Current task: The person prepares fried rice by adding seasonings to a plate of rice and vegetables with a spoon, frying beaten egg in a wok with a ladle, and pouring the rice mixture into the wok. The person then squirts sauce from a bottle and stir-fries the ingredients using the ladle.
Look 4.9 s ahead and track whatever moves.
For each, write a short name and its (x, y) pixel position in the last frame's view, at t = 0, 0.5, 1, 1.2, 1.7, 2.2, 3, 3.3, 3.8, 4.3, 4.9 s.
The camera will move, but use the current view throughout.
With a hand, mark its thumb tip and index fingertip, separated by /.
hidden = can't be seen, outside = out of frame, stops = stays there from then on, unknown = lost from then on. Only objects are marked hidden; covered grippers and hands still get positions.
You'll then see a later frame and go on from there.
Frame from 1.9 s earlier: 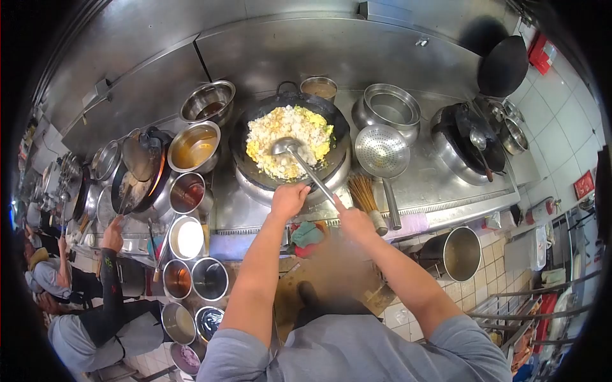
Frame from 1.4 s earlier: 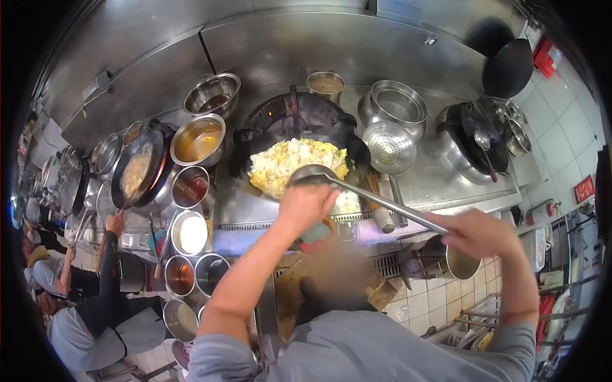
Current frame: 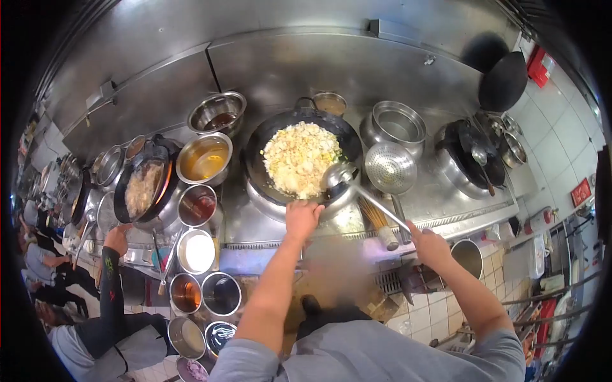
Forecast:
black wok of egg fried rice: (303, 157) (303, 153) (303, 150) (308, 167) (308, 178) (305, 167) (301, 151) (306, 149) (303, 151) (303, 150) (299, 155)
long steel ladle with wooden grip: (368, 198) (342, 185) (333, 187) (379, 213) (332, 182) (348, 201) (342, 155) (351, 100) (321, 124) (311, 108) (329, 140)
left hand: (323, 209)/(316, 211) (323, 208)/(314, 212) (319, 205)/(313, 210) (333, 217)/(324, 221) (341, 245)/(335, 250) (342, 215)/(333, 220) (326, 206)/(320, 205) (330, 205)/(323, 205) (328, 209)/(319, 208) (330, 205)/(322, 204) (326, 208)/(318, 211)
right hand: (411, 243)/(406, 222) (390, 216)/(382, 198) (383, 240)/(377, 216) (464, 264)/(446, 232) (386, 230)/(370, 205) (406, 236)/(386, 215) (357, 116)/(366, 131) (378, 37)/(382, 52) (316, 76)/(329, 89) (314, 64)/(320, 77) (339, 104)/(355, 123)

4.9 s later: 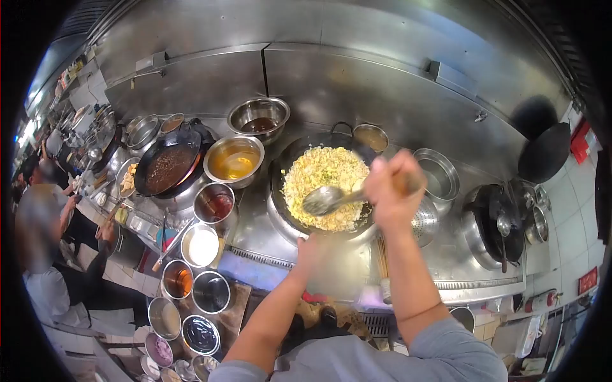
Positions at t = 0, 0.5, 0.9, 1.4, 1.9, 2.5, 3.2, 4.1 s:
long steel ladle with wooden grip: (352, 197) (361, 176) (356, 179) (355, 162) (353, 154) (342, 194) (349, 191) (354, 170)
right hand: (373, 161)/(384, 185) (371, 121)/(380, 137) (364, 140)/(376, 161) (365, 107)/(372, 122) (375, 105)/(378, 120) (367, 156)/(376, 175) (366, 165)/(372, 180) (377, 126)/(380, 141)

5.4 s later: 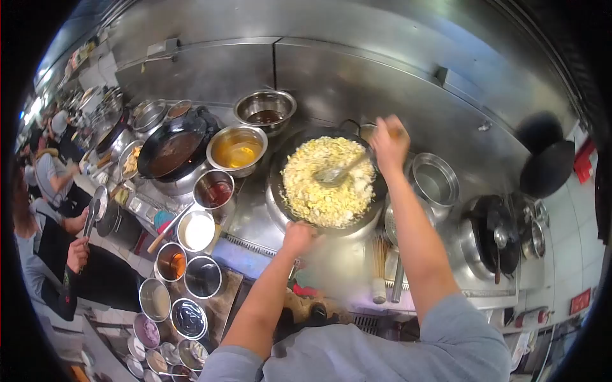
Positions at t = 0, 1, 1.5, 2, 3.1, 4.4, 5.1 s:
black wok of egg fried rice: (328, 180) (327, 183) (324, 182) (326, 181) (331, 184) (326, 201) (326, 198)
long steel ladle with wooden grip: (353, 164) (347, 173) (353, 199) (336, 219) (323, 198) (351, 247) (353, 247)
left hand: (324, 239)/(311, 240) (323, 238)/(312, 239) (325, 236)/(314, 236) (321, 238)/(316, 236) (326, 238)/(322, 237) (347, 256)/(337, 258) (349, 257)/(341, 256)
right hand: (379, 120)/(384, 134) (361, 137)/(372, 152) (377, 173)/(381, 189) (336, 268)/(346, 257) (330, 232)/(333, 221) (389, 291)/(381, 265) (387, 290)/(377, 264)

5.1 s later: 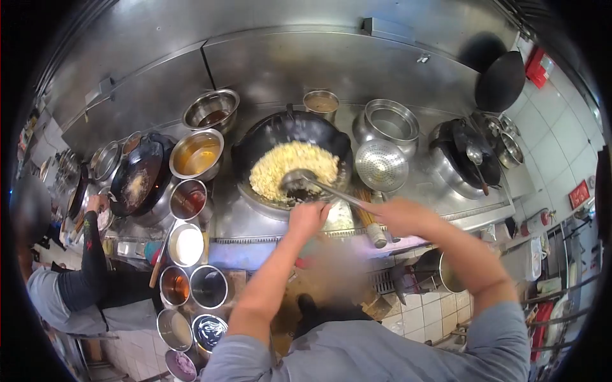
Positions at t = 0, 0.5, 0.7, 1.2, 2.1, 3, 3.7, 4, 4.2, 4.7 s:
long steel ladle with wooden grip: (333, 192) (358, 198) (338, 162) (325, 157) (321, 180) (322, 187) (317, 188) (305, 166) (320, 188) (340, 198)
left hand: (335, 208)/(326, 211) (309, 202)/(304, 203) (308, 200)/(302, 202) (310, 201)/(303, 204) (329, 223)/(321, 227) (324, 219)/(316, 224) (311, 201)/(304, 204) (309, 201)/(303, 205) (313, 202)/(306, 203) (330, 208)/(323, 211)
right hand: (381, 221)/(362, 201) (401, 231)/(394, 213) (366, 196)/(363, 180) (350, 188)/(349, 175) (364, 215)/(351, 196) (357, 234)/(348, 213) (357, 217)/(352, 203) (327, 200)/(328, 193) (358, 222)/(353, 206) (396, 223)/(376, 206)

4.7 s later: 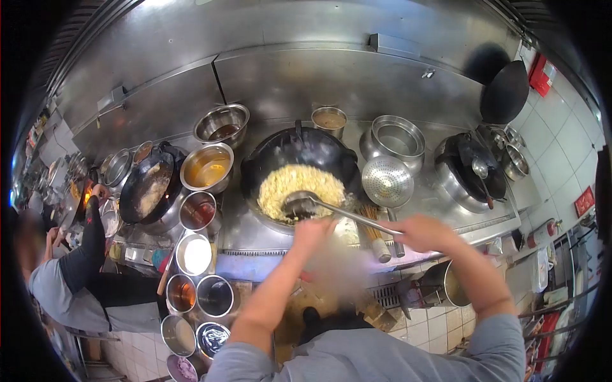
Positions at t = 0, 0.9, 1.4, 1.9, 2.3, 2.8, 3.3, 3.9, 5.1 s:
long steel ladle with wooden grip: (344, 213) (320, 189) (320, 178) (312, 147) (313, 137) (296, 137) (332, 137) (339, 129) (328, 132)
left hand: (335, 223)/(329, 226) (337, 250)/(331, 253) (325, 213)/(319, 213) (323, 218)/(317, 218) (321, 217)/(315, 215) (324, 213)/(317, 213) (321, 216)/(314, 216) stops
right hand: (398, 238)/(379, 221) (362, 231)/(353, 213) (337, 170)/(339, 164) (321, 105)/(325, 118) (305, 86)/(313, 97) (299, 91)/(306, 103) (327, 69)/(335, 80) (364, 69)/(367, 81) (313, 63)/(317, 74)

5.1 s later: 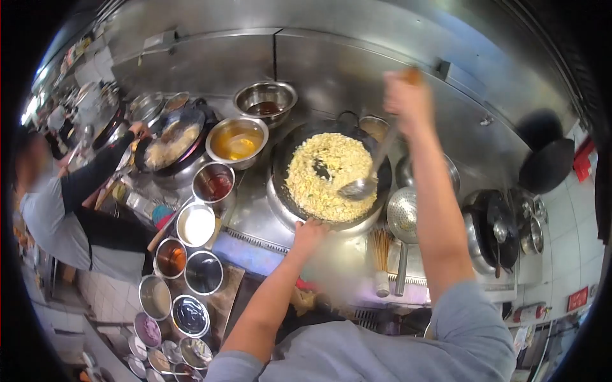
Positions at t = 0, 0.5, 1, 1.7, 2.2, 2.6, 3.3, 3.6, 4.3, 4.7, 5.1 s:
long steel ladle with wooden grip: (380, 157) (349, 177) (351, 206) (357, 196) (371, 182) (369, 185) (373, 186) (370, 186) (383, 153) (352, 146) (366, 172)
red and yellow cloth: (306, 285) (306, 285) (306, 285) (318, 272) (300, 250) (329, 228) (323, 187) (328, 228) (337, 228) stops
green cloth: (310, 272) (310, 272) (321, 271) (262, 255) stops
left hand: (334, 229)/(325, 229) (333, 231)/(324, 232) (317, 280)/(319, 259) (305, 287)/(306, 263) (281, 248)/(287, 247) (331, 244)/(338, 232) (309, 185)/(308, 184) (327, 245)/(330, 233) (338, 235)/(328, 228) (350, 224)/(332, 231) (342, 236)/(335, 229)
right hand: (389, 75)/(389, 90) (363, 149)/(370, 165) (377, 186)/(381, 200) (366, 198)/(371, 208) (391, 164)/(395, 176) (383, 171)/(388, 182) (391, 169)/(393, 183) (392, 169)/(395, 182) (402, 101)/(404, 117) (366, 110)/(373, 129) (386, 140)/(391, 155)

